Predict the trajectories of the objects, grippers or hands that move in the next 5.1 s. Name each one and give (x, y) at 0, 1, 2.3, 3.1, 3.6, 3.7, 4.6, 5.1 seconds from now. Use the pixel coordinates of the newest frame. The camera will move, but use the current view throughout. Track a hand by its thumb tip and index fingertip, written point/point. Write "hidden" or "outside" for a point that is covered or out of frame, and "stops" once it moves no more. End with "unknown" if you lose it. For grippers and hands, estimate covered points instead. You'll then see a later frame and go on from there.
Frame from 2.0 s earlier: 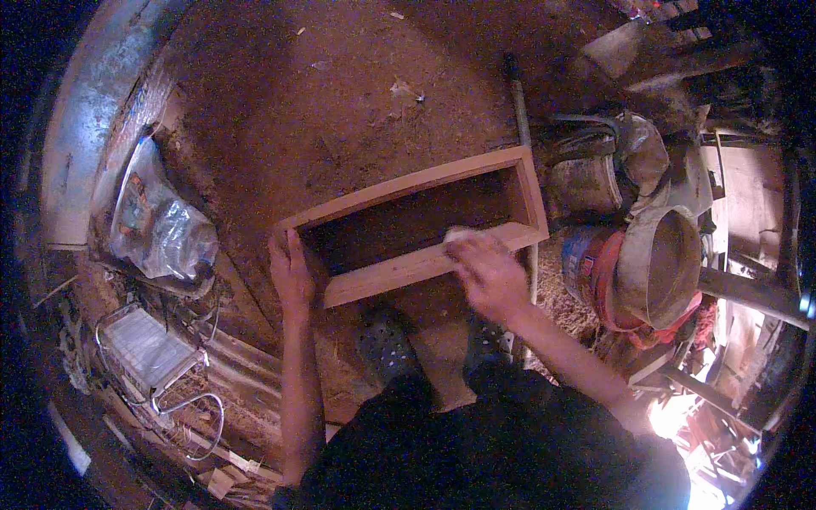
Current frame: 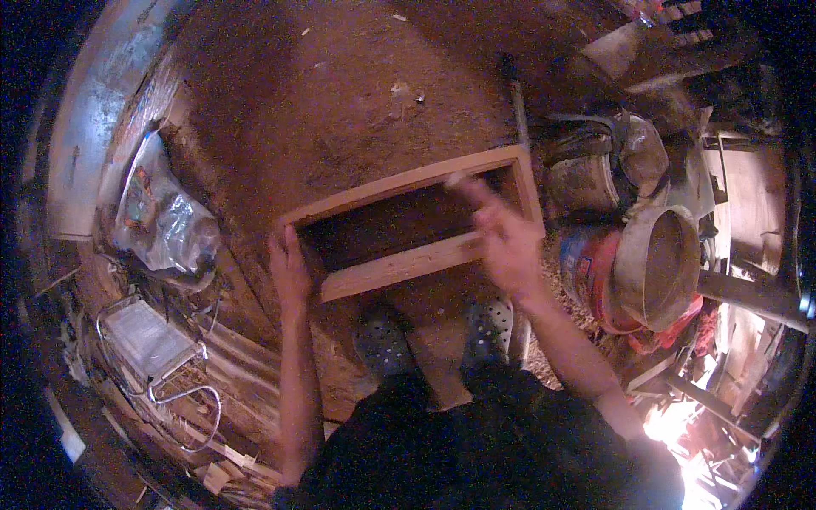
folded piece of sandpaper: (460, 185) (516, 149) (466, 156) (470, 159) (382, 179) (401, 176) (307, 208) (462, 152)
left hand: (290, 229)/(277, 230) (291, 222)/(282, 221) (296, 219)/(289, 216) (291, 225)/(280, 222) (291, 224)/(272, 226) (295, 228)/(274, 232) (285, 230)/(298, 226) (293, 224)/(294, 229)
right hand: (474, 213)/(470, 183) (512, 169)/(515, 144) (453, 185)/(459, 152) (457, 194)/(464, 161) (390, 210)/(371, 182) (410, 207)/(391, 177) (320, 232)/(295, 213) (459, 180)/(456, 149)

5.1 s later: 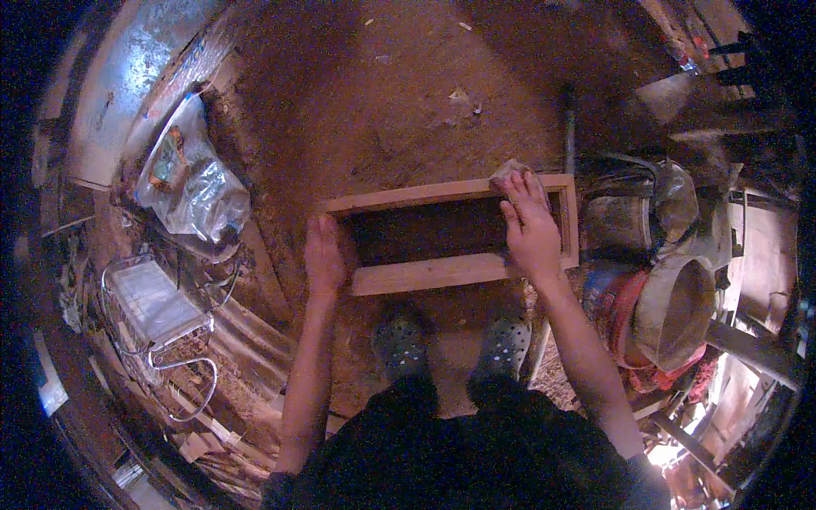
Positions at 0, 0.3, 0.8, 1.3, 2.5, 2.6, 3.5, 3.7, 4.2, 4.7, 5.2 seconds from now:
folded piece of sandpaper: (513, 177) (440, 188) (519, 174) (414, 192) (561, 252) (538, 258) (489, 270) (397, 289) (330, 251) (377, 188) (532, 170)
left hand: (331, 218)/(328, 222) (326, 215)/(325, 216) (330, 218)/(324, 217) (330, 217)/(326, 220) (328, 222)/(322, 214) (330, 224)/(320, 213) (276, 269)/(300, 256) (264, 292)/(288, 279) (267, 336)/(287, 322) (286, 296)/(293, 290) (338, 218)/(316, 203)
right hand: (505, 204)/(508, 174) (434, 216)/(428, 185) (509, 202)/(510, 172) (409, 224)/(399, 192) (551, 277)/(556, 249) (525, 287)/(529, 260) (481, 303)/(474, 276) (409, 316)/(387, 295) (341, 281)/(323, 257) (381, 217)/(369, 192) (532, 196)/(533, 168)

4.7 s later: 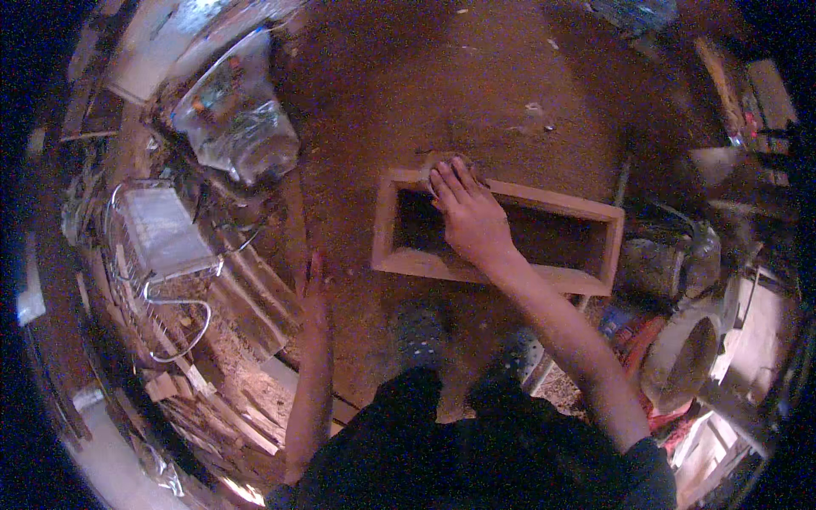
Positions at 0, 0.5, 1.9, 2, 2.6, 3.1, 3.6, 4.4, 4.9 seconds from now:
folded piece of sandpaper: (445, 172) (588, 197) (563, 285) (587, 280) (610, 224) (602, 273) (614, 197) (614, 206) (574, 193)
left hand: (311, 258)/(318, 254) (396, 192)/(373, 170) (386, 194)/(366, 185) (386, 196)/(364, 187) (388, 192)/(369, 177) (392, 195)/(367, 178) (398, 194)/(372, 177) unknown
right hand: (441, 202)/(436, 174) (582, 221)/(589, 196) (550, 308)/(555, 282) (576, 302)/(587, 279) (601, 235)/(612, 215) (591, 288)/(602, 268) (601, 208)/(608, 188) (599, 219)/(609, 198) (561, 215)/(568, 191)

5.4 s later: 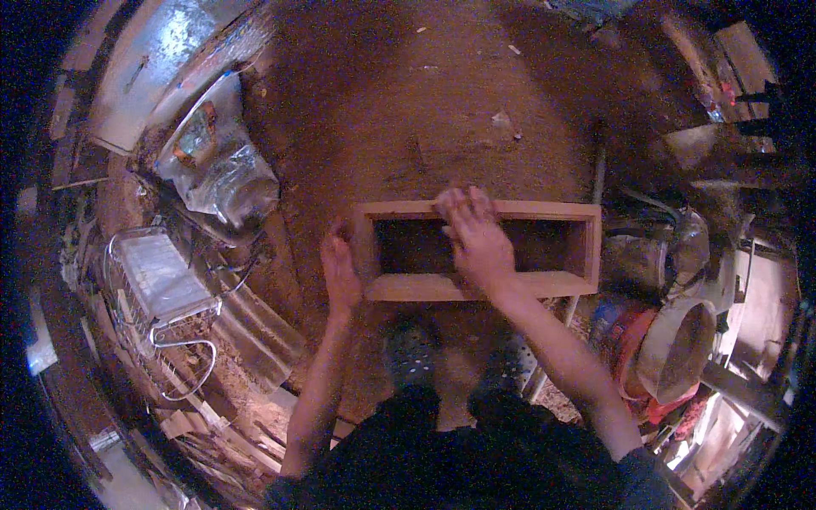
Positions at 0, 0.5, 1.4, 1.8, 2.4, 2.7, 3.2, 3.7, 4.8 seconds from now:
folded piece of sandpaper: (456, 203) (383, 212) (549, 196) (591, 222) (592, 263) (580, 274) (461, 292) (587, 272) hidden
left hand: (339, 245)/(338, 231) (267, 268)/(257, 242) (328, 219)/(304, 180) (481, 338)/(475, 316) (479, 341)/(475, 327) (467, 323)/(462, 307) (337, 175)/(329, 159) (368, 202)/(354, 199) (355, 208)/(362, 210)
right hand: (451, 229)/(450, 198) (382, 241)/(372, 215) (540, 217)/(544, 193) (580, 244)/(585, 220) (577, 284)/(588, 259) (561, 296)/(571, 270) (460, 322)/(451, 297) (573, 291)/(586, 269) (599, 211)/(585, 228)

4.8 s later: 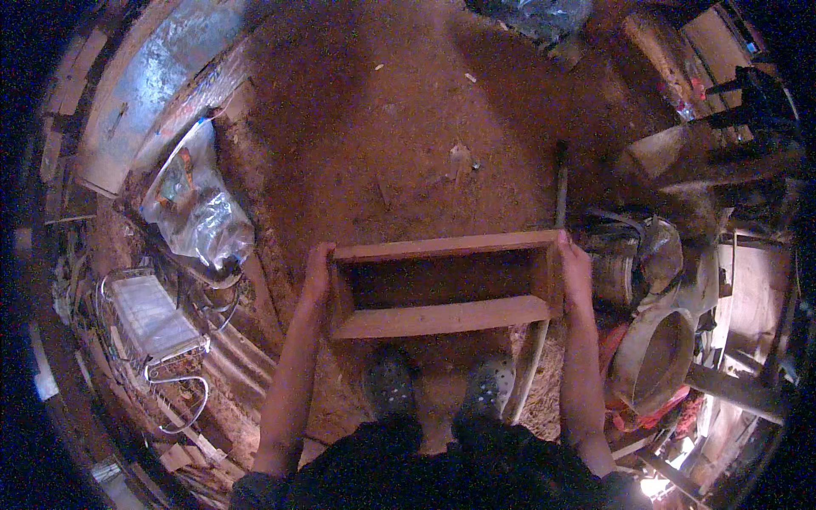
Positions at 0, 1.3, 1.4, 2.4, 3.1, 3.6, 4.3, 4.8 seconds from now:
folded piece of sandpaper: hidden hidden hidden (331, 278) (476, 288) (549, 251) (535, 247) (454, 286)
left hand: (327, 248)/(335, 249) (328, 311)/(309, 266) (330, 315)/(309, 269) (293, 287)/(301, 253) (301, 278)/(296, 252) (303, 257)/(302, 243) (331, 253)/(321, 238) (329, 252)/(319, 237)
right hand: (561, 232)/(549, 250) (573, 294)/(572, 286) (574, 296)/(572, 286) (339, 312)/(323, 285) (472, 315)/(467, 286) (528, 276)/(534, 246) (516, 274)/(518, 245) (452, 313)/(446, 287)

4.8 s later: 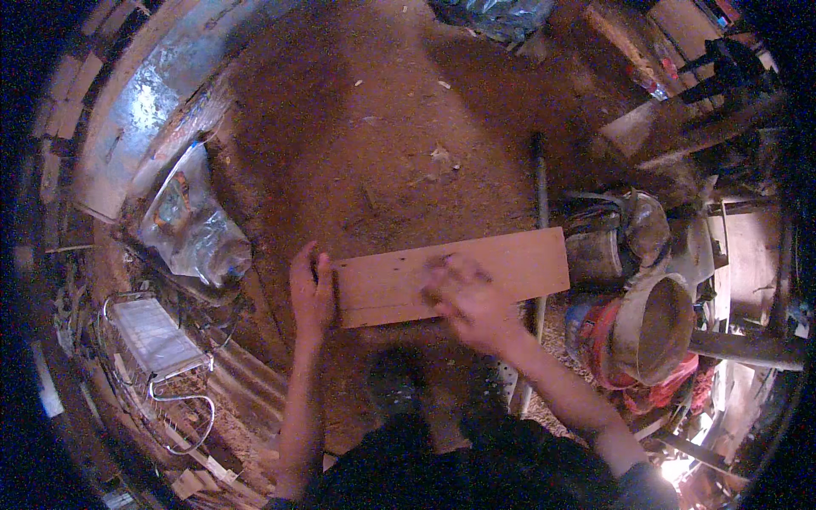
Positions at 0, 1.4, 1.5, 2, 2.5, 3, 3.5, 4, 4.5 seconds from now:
folded piece of sandpaper: (445, 278) (398, 314) (397, 304) (373, 291) (365, 265) (379, 318) (370, 274) (383, 305) (376, 293)
left hand: (323, 256)/(312, 244) (311, 261)/(314, 249) stops
right hand: (445, 305)/(437, 279) (394, 351)/(379, 322) (390, 342)/(375, 314) (370, 327)/(357, 298) (359, 302)/(347, 274) (375, 353)/(361, 326) (363, 310)/(350, 281) (378, 340)/(364, 310) (371, 329)/(356, 300)

